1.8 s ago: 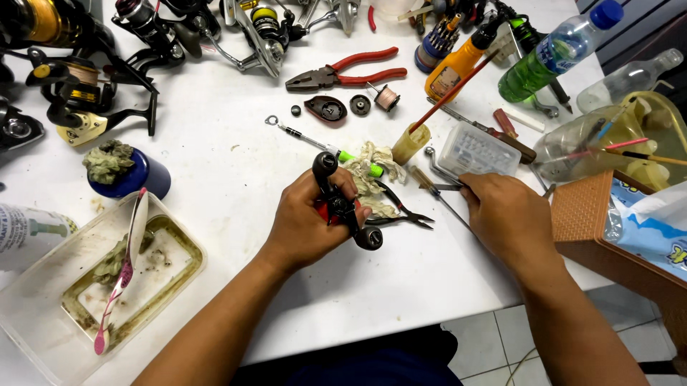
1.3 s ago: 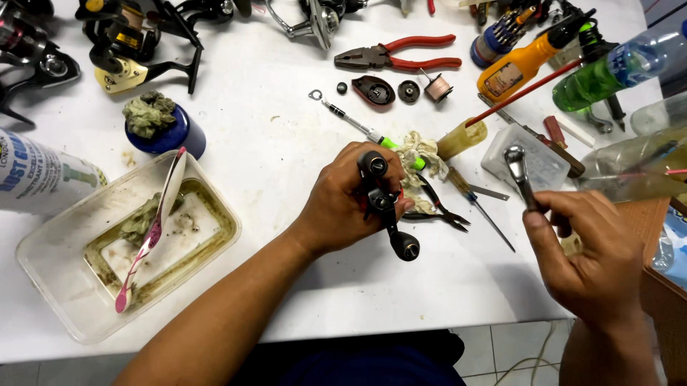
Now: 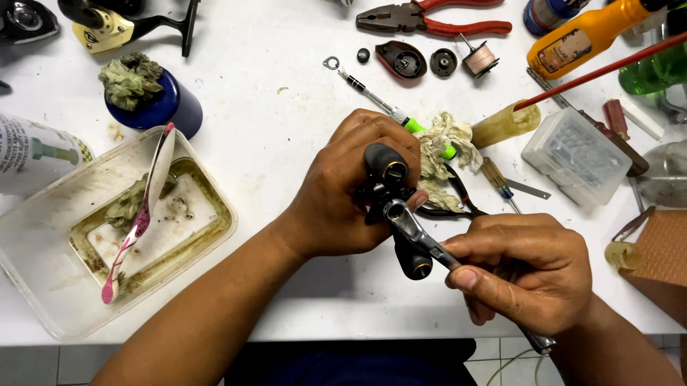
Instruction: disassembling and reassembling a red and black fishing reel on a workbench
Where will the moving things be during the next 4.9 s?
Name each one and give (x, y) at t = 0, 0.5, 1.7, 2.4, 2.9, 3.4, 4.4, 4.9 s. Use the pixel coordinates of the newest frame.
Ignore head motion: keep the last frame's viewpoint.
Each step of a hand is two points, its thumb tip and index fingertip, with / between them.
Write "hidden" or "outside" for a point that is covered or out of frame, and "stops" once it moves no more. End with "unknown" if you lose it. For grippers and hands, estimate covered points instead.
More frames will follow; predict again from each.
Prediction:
red and black fishing reel: (391, 202) (390, 207) (381, 213) (384, 213) (383, 203) (384, 211) stops
chrome socket wrench: (455, 268) (443, 265) (462, 269) (433, 271) (438, 266) (450, 256) (449, 269) (444, 257)
left hand: (429, 190)/(405, 183) (418, 191)/(406, 178) (413, 223)/(408, 208) (412, 210)/(410, 208) (410, 204)/(409, 196) (385, 217)/(404, 212) (382, 218)/(406, 214) (379, 219)/(405, 218)
right hand: (454, 273)/(441, 251) (458, 275)/(444, 247) (507, 285)/(491, 251) (460, 283)/(442, 256) (450, 283)/(433, 256) (458, 268)/(431, 251) (466, 282)/(448, 270) (459, 271)/(433, 258)

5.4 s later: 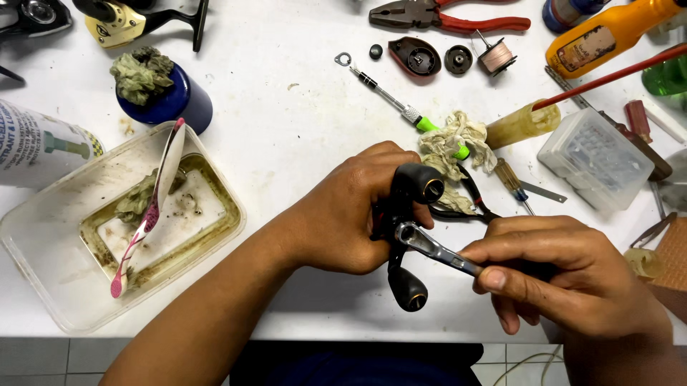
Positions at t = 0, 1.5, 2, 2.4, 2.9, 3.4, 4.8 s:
red and black fishing reel: (397, 222) (341, 156) (347, 148) (352, 149) (377, 170) (398, 202) (400, 205)
chrome socket wrench: (476, 270) (420, 198) (420, 198) (420, 198) (420, 198) hidden hidden
small ring-shaped nut retainer: (342, 60) (342, 60) (339, 56) (336, 53) (404, 112) hidden (457, 185)
left hand: (395, 228)/(425, 229) (384, 143)/(355, 135) (379, 142)/(355, 127) (385, 144)/(361, 126) (408, 169)/(393, 151) (420, 199)/(413, 189) (433, 207)/(426, 190)
right hand: (486, 278)/(457, 260) (374, 71)/(373, 60) (345, 61)/(356, 60) (340, 54)/(348, 58) (422, 126)/(419, 103) (423, 214)/(421, 197) (461, 201)/(467, 170)

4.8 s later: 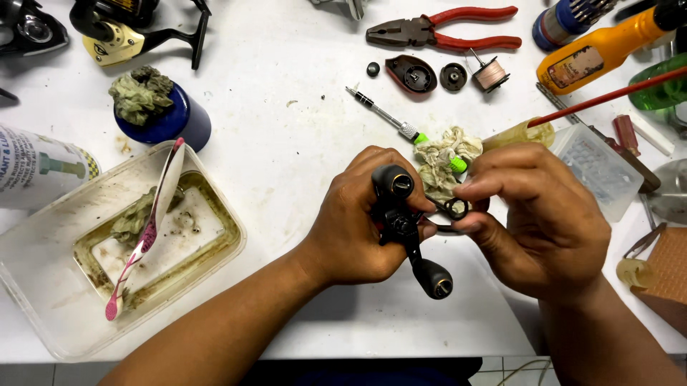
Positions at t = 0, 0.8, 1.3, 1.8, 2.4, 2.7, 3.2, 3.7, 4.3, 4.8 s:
left hand: (432, 226)/(425, 210) (421, 225)/(418, 216) (409, 231)/(418, 216) (412, 232)/(418, 216) (413, 229)/(418, 216) (413, 230)/(418, 215) (410, 231)/(415, 213) (432, 220)/(419, 207) (424, 211)/(417, 203) (379, 214)/(392, 196)
right hand: (460, 221)/(465, 190) (414, 247)/(419, 217) (413, 244)/(418, 220) (414, 244)/(422, 218) (418, 244)/(421, 218) (417, 246)/(421, 222) (415, 244)/(420, 220) (426, 172)/(428, 157) (434, 215)/(423, 191) (452, 181)/(449, 162)

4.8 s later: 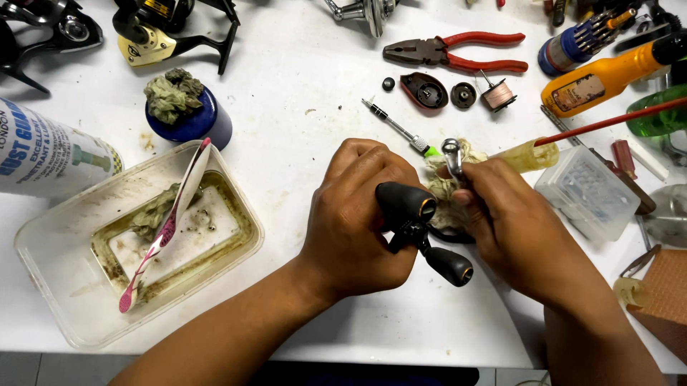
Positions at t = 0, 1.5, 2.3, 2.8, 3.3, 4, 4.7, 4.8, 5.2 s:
red and black fishing reel: (411, 229) (408, 225) (434, 231) (434, 242) (432, 240) (438, 248) stops
chrome socket wrench: (462, 180) (452, 244) (472, 254) (473, 264) (473, 261) (476, 268) (498, 240) (501, 242) (478, 233)
left hand: (395, 220)/(410, 204) (421, 207)/(424, 207) (428, 247)/(452, 230) (428, 251)/(447, 237) (432, 251)/(445, 232) (436, 257)/(450, 248) (442, 244)/(449, 221) (438, 252)/(448, 216) (436, 256)/(449, 201)
right hand: (460, 195)/(457, 177) (462, 248)/(447, 227) (484, 261)/(464, 237) (486, 271)/(463, 245) (488, 268)/(464, 248) (496, 278)/(471, 261) (434, 267)/(463, 243) (435, 267)/(461, 245) (448, 271)/(454, 243)

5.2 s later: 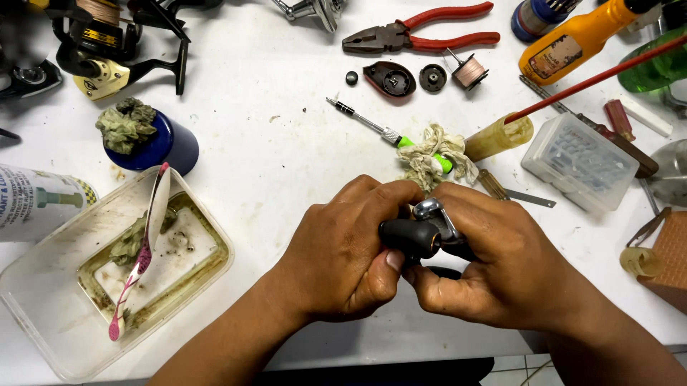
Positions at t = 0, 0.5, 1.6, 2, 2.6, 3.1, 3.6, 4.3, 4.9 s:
red and black fishing reel: (413, 247) (408, 234) (395, 239) (387, 224) (405, 250) (394, 241) (406, 243) (396, 238) (400, 251)
chrome socket wrench: (449, 227) (459, 244) (424, 249) (418, 229) (497, 209) (458, 235) (446, 243) (428, 243) (487, 199)
left hand: (403, 257)/(416, 197) (396, 241)/(416, 195) (381, 217)/(385, 230) (362, 207)/(367, 208) (395, 230)/(404, 226) (375, 213)/(377, 227) (394, 220)/(388, 232) (378, 210)/(383, 226) (392, 230)/(383, 249)
right hand: (423, 269)/(424, 241) (401, 267)/(418, 248) (431, 259)/(441, 268) (425, 231)/(418, 250) (424, 259)/(449, 269) (437, 269)/(443, 250) (402, 270)/(394, 216) (431, 250)/(426, 251) (417, 259)/(418, 259)

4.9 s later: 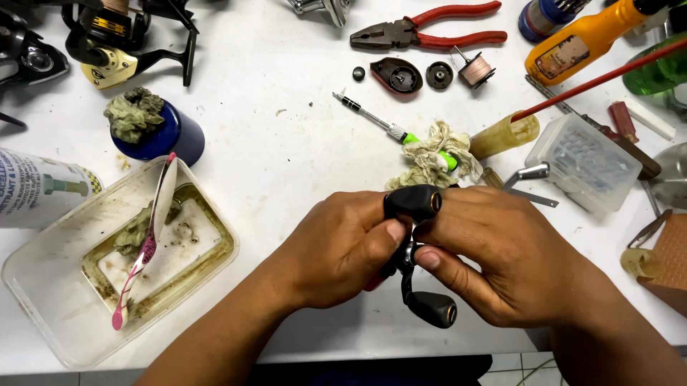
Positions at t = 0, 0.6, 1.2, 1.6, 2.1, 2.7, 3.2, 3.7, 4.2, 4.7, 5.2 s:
chrome socket wrench: (494, 196) (437, 244) (432, 253) (467, 222) (452, 227) (451, 232) (461, 224) (452, 230) (451, 234) (468, 241) (457, 245)
left hand: (399, 226)/(388, 245) (397, 232)/(395, 232) (391, 243)/(396, 243) (392, 229)/(397, 230) (399, 243)/(394, 231) (405, 238)/(389, 228) (400, 240)/(389, 223) (399, 236)/(388, 220) (402, 234)/(390, 220) (400, 232)/(398, 217) (394, 229)/(385, 207)
right hand: (423, 254)/(423, 255) (443, 249)/(441, 263) (418, 271)/(426, 269) (426, 258)/(426, 217) (415, 270)/(414, 242) (410, 273)/(411, 238) (420, 242)/(409, 238) (420, 243)/(409, 236) (418, 242)/(411, 231) (401, 275)/(412, 220) (400, 254)/(421, 225)

